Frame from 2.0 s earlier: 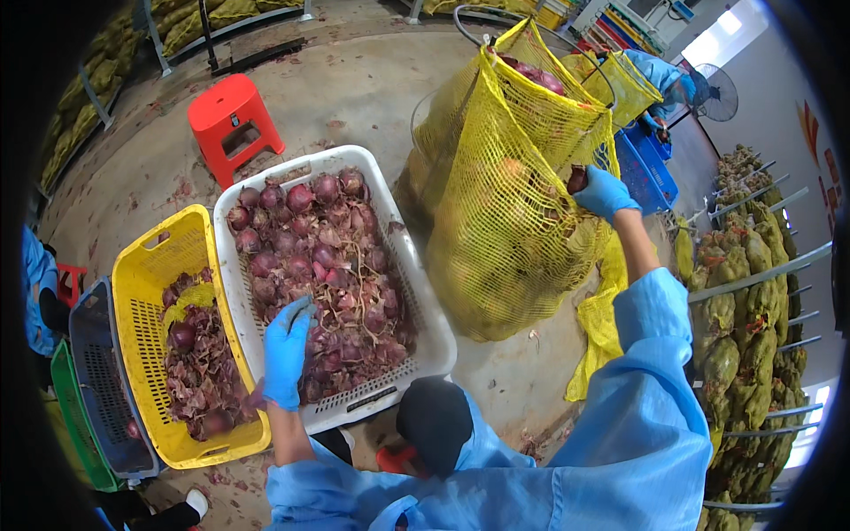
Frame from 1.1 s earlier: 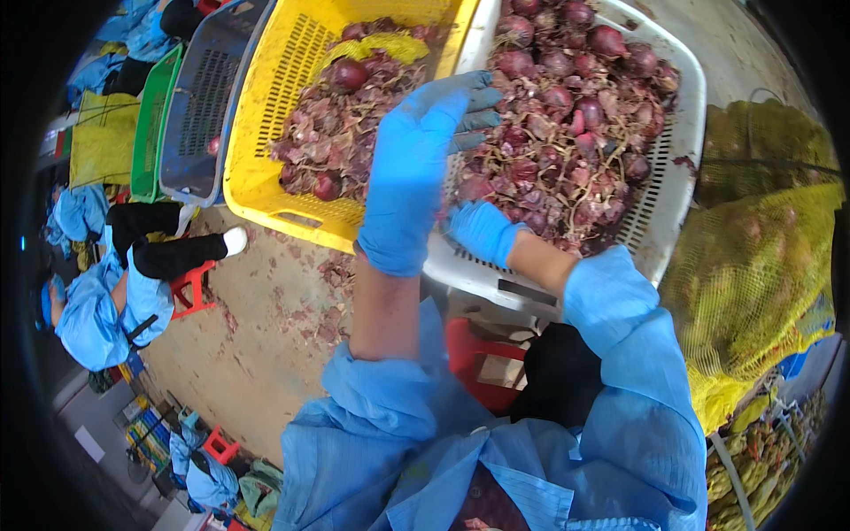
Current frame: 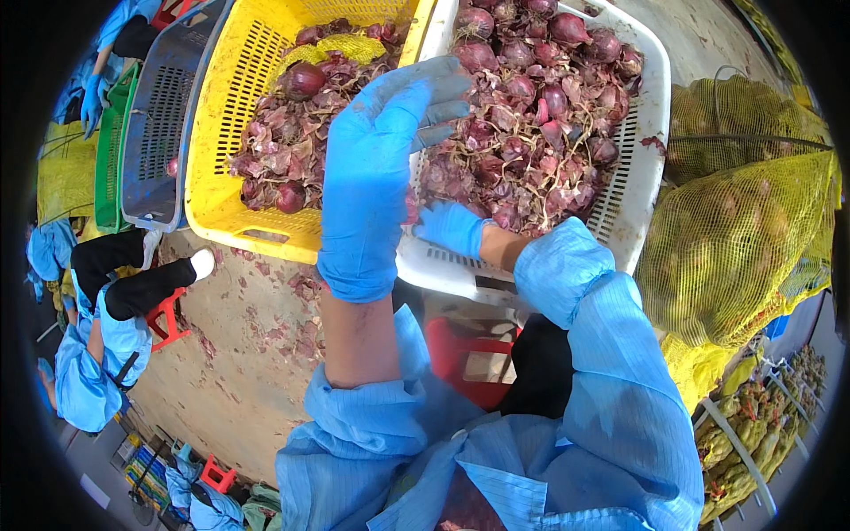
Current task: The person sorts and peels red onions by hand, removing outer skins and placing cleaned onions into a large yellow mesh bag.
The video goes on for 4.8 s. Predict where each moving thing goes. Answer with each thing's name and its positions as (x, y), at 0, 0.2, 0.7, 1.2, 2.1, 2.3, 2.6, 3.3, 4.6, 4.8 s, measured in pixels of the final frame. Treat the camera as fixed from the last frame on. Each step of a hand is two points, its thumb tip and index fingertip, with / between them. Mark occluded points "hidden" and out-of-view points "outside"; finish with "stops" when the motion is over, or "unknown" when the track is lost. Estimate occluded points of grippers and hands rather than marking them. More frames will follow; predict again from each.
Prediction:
dark purple onion: hidden hidden (529, 167) (548, 144) (475, 98) (471, 93) (500, 102) (533, 128) (547, 122) (526, 114)
left hand: (415, 79)/(447, 66) (428, 86)/(455, 75) (530, 208)/(532, 119) (557, 177)/(543, 100) (478, 91)/(467, 61) (497, 104)/(470, 53) (530, 124)/(488, 49) (554, 171)/(540, 81) (560, 146)/(523, 94) (485, 88)/(457, 48)
right hand: (434, 232)/(422, 228) (434, 235)/(426, 220) (566, 158)/(518, 145) (562, 154)/(554, 109) (556, 131)/(560, 117) (564, 126)/(561, 117) (552, 126)/(555, 73) (574, 121)/(544, 102) (578, 118)/(550, 102) (553, 105)/(523, 90)

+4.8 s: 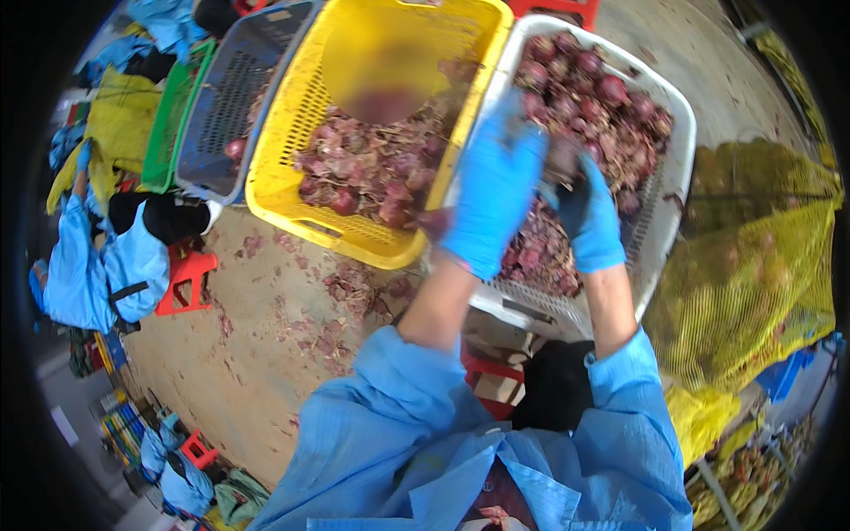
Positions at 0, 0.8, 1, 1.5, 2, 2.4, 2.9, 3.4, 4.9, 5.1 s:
small pinkish onion: hidden (550, 223) (544, 153) hidden hidden hidden hidden hidden hidden hidden
left hand: (530, 136)/(511, 100) (426, 104)/(450, 89) (412, 105)/(431, 85) (389, 105)/(402, 76) (409, 104)/(431, 80) (427, 108)/(450, 87) (463, 111)/(486, 94) (472, 107)/(497, 93) (419, 100)/(439, 83) (455, 107)/(483, 93)
right hand: (583, 154)/(561, 138) (561, 238)/(562, 228) (540, 181)/(536, 169) (441, 127)/(444, 104) (530, 229)/(520, 218) (565, 175)/(583, 144) (531, 194)/(536, 185) (547, 274)/(549, 253) (528, 264)/(532, 236) (531, 265)/(533, 234)

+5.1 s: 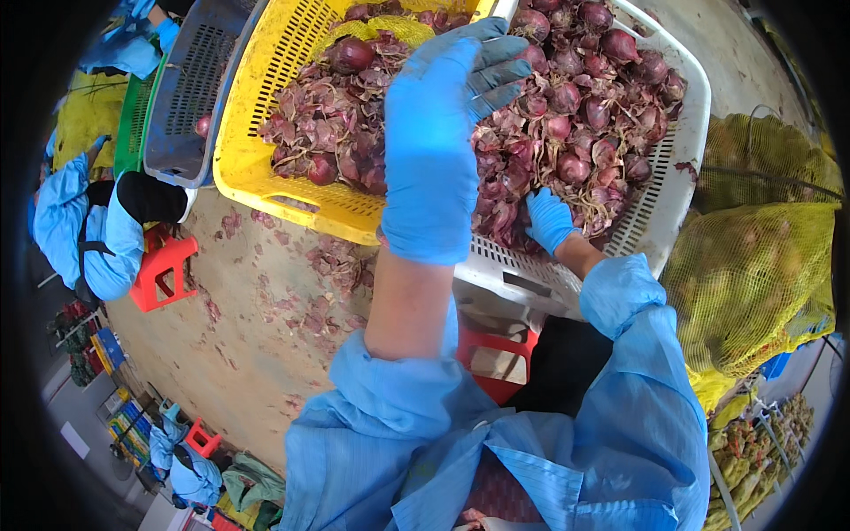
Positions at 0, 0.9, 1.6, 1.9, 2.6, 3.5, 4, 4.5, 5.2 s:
large red onion: hidden (584, 116) (612, 140) (726, 224) hidden hidden hidden hidden hidden
left hand: (460, 40)/(495, 28) (609, 156)/(580, 94) (600, 185)/(594, 104) (571, 155)/(590, 138) (570, 158)/(576, 130) (560, 122)/(552, 95) (543, 116)/(536, 89) (561, 132)/(553, 101) (559, 137)/(554, 106)
right hand: (532, 230)/(534, 196) (625, 148)/(634, 111) (635, 133)/(606, 112) (761, 234)/(734, 189) (792, 321)/(786, 332) (471, 205)/(460, 186) (545, 232)/(548, 219) (564, 259)/(560, 238) (538, 218)/(535, 203)

